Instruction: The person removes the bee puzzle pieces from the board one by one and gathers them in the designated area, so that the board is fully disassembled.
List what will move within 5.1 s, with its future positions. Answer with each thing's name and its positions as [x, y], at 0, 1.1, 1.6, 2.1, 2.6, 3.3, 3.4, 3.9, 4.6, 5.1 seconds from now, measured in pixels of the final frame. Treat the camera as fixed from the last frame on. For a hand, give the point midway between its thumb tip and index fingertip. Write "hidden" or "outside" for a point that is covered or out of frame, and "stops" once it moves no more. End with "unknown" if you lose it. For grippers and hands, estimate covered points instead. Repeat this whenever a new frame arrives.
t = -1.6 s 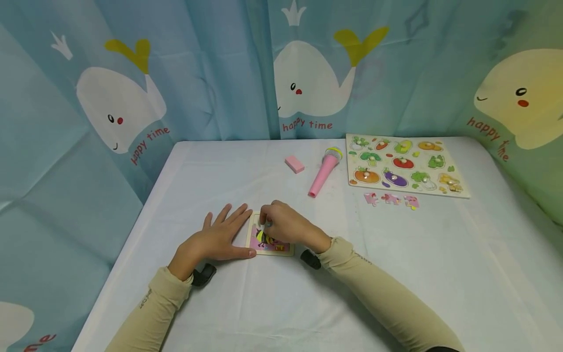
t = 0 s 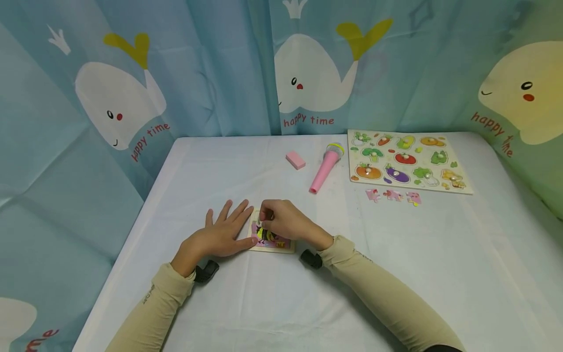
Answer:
pink puzzle piece with bee tail: [259, 229] [276, 223] [293, 222] [309, 220] [327, 217] [354, 208] [356, 208] [375, 203] [378, 209] [379, 210]
right hand: [273, 223] [291, 218] [310, 217] [325, 216] [344, 213] [369, 204] [372, 203] [389, 199] [393, 205] [388, 197]

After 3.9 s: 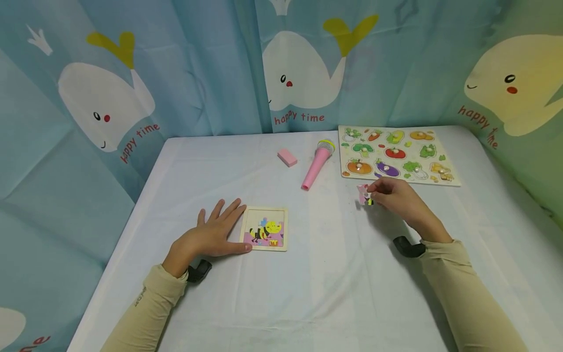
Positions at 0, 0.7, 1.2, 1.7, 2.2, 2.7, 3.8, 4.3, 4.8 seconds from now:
right hand: [380, 194] [383, 199] [378, 192] [349, 196] [320, 203] [295, 213] [278, 223] stops

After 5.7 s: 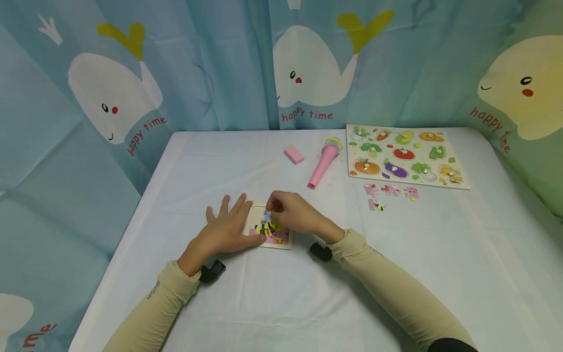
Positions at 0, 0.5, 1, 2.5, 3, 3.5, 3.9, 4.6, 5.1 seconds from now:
puzzle piece with blue wing and stripes: [267, 222] [277, 221] [290, 218] [343, 208] [362, 201] [384, 197] [399, 198] [397, 204] [397, 207]
right hand: [281, 215] [290, 213] [304, 211] [356, 201] [376, 192] [397, 185] [410, 187] [409, 196] [413, 193]

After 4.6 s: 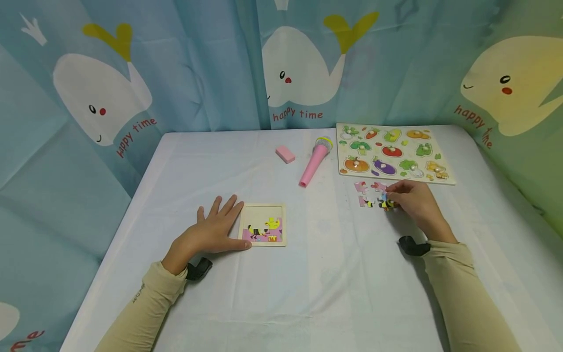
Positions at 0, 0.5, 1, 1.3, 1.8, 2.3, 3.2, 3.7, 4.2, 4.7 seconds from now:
right hand: [397, 192] [401, 189] [393, 184] [378, 187] [340, 197] [313, 204] [286, 217] [283, 224] stops

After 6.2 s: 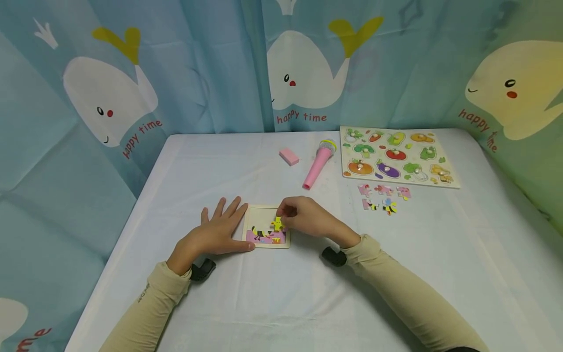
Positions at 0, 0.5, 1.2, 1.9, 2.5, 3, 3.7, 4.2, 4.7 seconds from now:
puzzle piece with yellow bee face: [278, 224] [292, 221] [315, 215] [346, 213] [361, 210] [381, 206] [406, 203] [408, 205] [403, 207]
right hand: [292, 221] [305, 218] [327, 212] [357, 209] [373, 203] [392, 199] [417, 199] stops

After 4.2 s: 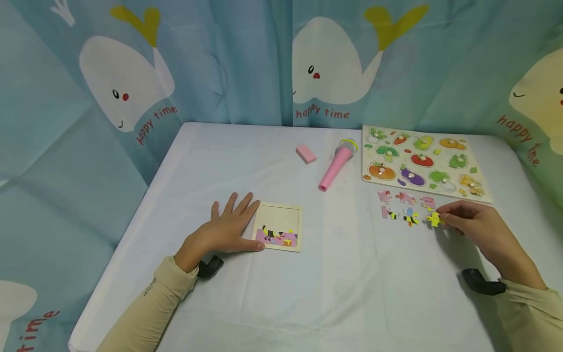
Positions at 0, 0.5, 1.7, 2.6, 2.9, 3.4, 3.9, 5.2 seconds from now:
right hand: [450, 213] [445, 213] [383, 211] [323, 221] [308, 221] [286, 224] [279, 229] [277, 225]

